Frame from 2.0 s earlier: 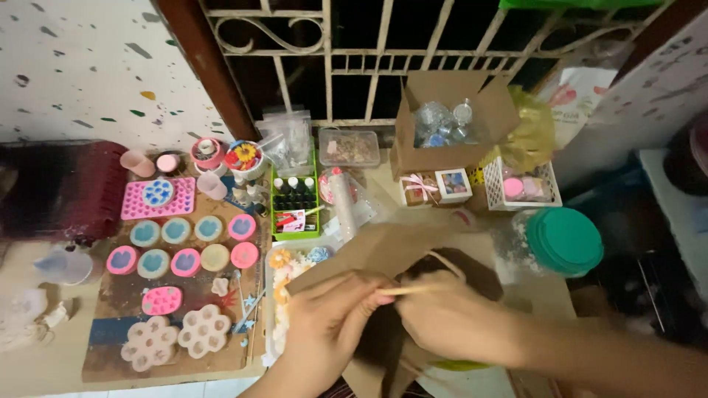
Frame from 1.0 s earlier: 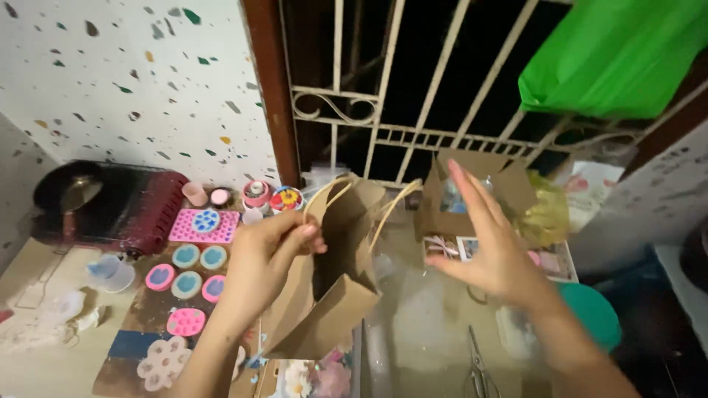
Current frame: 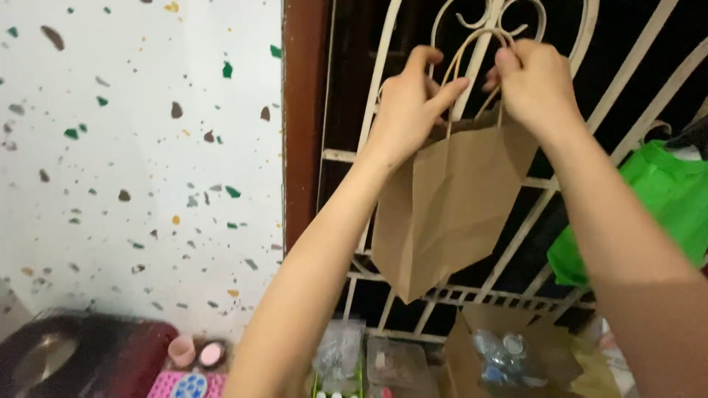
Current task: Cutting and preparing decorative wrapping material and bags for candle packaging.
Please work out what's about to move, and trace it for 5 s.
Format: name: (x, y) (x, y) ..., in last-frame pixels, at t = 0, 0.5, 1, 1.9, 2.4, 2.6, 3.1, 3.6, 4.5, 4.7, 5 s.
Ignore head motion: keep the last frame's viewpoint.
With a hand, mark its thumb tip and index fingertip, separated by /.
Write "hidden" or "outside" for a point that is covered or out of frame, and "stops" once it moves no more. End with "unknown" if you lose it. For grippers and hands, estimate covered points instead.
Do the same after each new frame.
brown paper bag: (448, 205) (480, 165) (431, 217) hidden hidden hidden hidden hidden hidden hidden hidden
left hand: (461, 82)/(446, 67) (441, 43)/(441, 41) (368, 226)/(364, 213) outside outside outside outside outside outside outside outside

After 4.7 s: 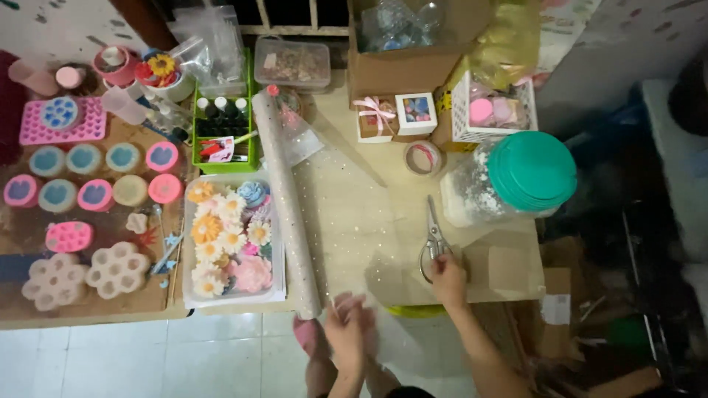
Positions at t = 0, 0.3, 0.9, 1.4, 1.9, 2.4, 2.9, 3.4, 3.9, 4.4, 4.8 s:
small cut piece of white tulle: (374, 345) (399, 289) (367, 254) (371, 261) (366, 256) stops
left hand: (355, 305)/(352, 299) (356, 269)/(341, 260) (346, 276)/(333, 251) (346, 277)/(344, 262) (339, 269)/(335, 238) (333, 272)/(338, 236) (332, 269)/(335, 237) (333, 269)/(333, 238) (333, 278)/(331, 257) (327, 276)/(324, 257) (328, 277)/(325, 259)
right hand: (433, 264)/(439, 261) (432, 291)/(435, 275) (402, 253)/(397, 239) (410, 257)/(405, 247) (398, 266)/(396, 239) (399, 264)/(400, 240) (398, 262)/(398, 238) (403, 267)/(396, 230) (405, 268)/(398, 231) (408, 263)/(401, 227) (344, 266)/(334, 245)

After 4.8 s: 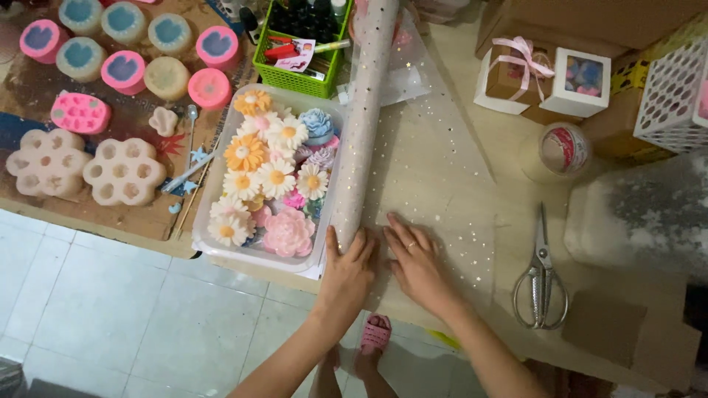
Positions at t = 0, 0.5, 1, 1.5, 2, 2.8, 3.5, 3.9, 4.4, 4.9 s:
small cut piece of white tulle: (437, 260) (437, 260) (437, 260) (437, 260) (437, 260) (437, 260) (500, 245) outside outside hidden
roll of sparkly white tulle: (363, 122) (365, 133) (380, 139) (383, 148) (385, 164) (363, 165) (359, 150) stops
left hand: (367, 270)/(370, 244) (349, 274)/(335, 238) (371, 276)/(352, 243) (377, 276)/(346, 240) (400, 310)/(406, 278) (372, 320)/(384, 283) (367, 318)/(378, 283) (375, 317)/(378, 281) (371, 316)/(378, 278) (370, 320)/(374, 287)
right hand: (392, 264)/(389, 229) (386, 285)/(385, 223) (403, 288)/(402, 221) (415, 290)/(416, 224) (418, 291)/(414, 225) (411, 294)/(414, 228) (484, 241)/(486, 233) (505, 16)/(508, 2) (467, 174)/(457, 172) (391, 279)/(396, 284)

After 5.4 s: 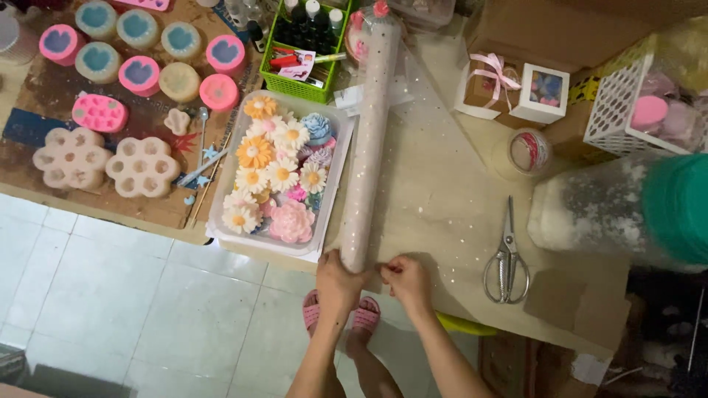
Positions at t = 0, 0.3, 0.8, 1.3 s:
roll of sparkly white tulle: (368, 149) (362, 156) (359, 164) (360, 170)
left hand: (363, 268)/(342, 254) (365, 267)/(340, 244) (372, 270)/(344, 255) (390, 284)/(377, 267)
right hand: (381, 267)/(385, 273) (379, 271)/(383, 276) (379, 274)/(383, 275) (518, 273)/(522, 269)

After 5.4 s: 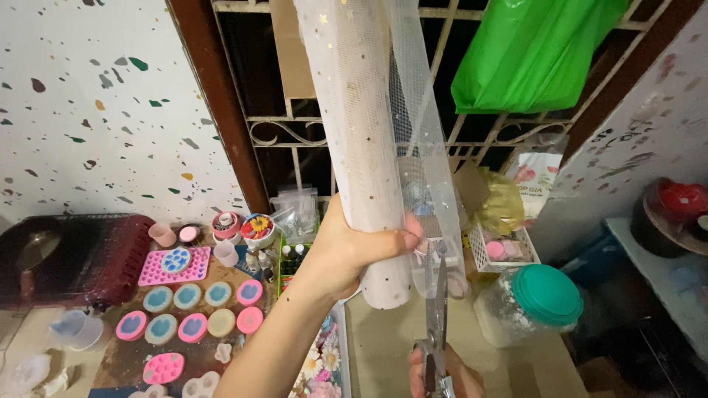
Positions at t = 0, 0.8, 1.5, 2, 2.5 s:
left hand: (408, 238)/(408, 212) (403, 240)/(403, 221) (399, 243)/(401, 223) (398, 243)/(398, 204) (399, 255)/(404, 213)
right hand: (438, 358)/(414, 354) (437, 355)/(416, 362) (436, 356)/(422, 371) unknown

